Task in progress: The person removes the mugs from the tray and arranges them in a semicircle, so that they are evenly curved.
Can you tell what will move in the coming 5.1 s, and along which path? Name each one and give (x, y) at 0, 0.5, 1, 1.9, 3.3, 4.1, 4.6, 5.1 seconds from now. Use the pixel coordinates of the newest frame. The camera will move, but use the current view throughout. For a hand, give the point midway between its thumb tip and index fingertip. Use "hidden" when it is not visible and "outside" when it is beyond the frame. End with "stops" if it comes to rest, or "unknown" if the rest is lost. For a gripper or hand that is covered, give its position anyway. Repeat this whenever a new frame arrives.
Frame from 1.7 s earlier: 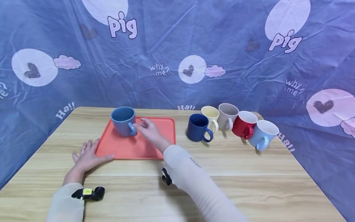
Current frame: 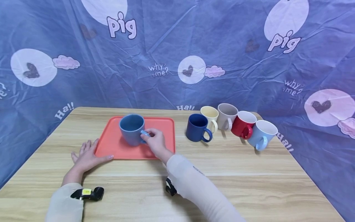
large slate-blue mug: (133, 129) (137, 133) (142, 132) (174, 128) (193, 141) (195, 141) (195, 141) hidden
right hand: (143, 134) (148, 137) (155, 136) (188, 133) (210, 146) (212, 145) (213, 145) unknown

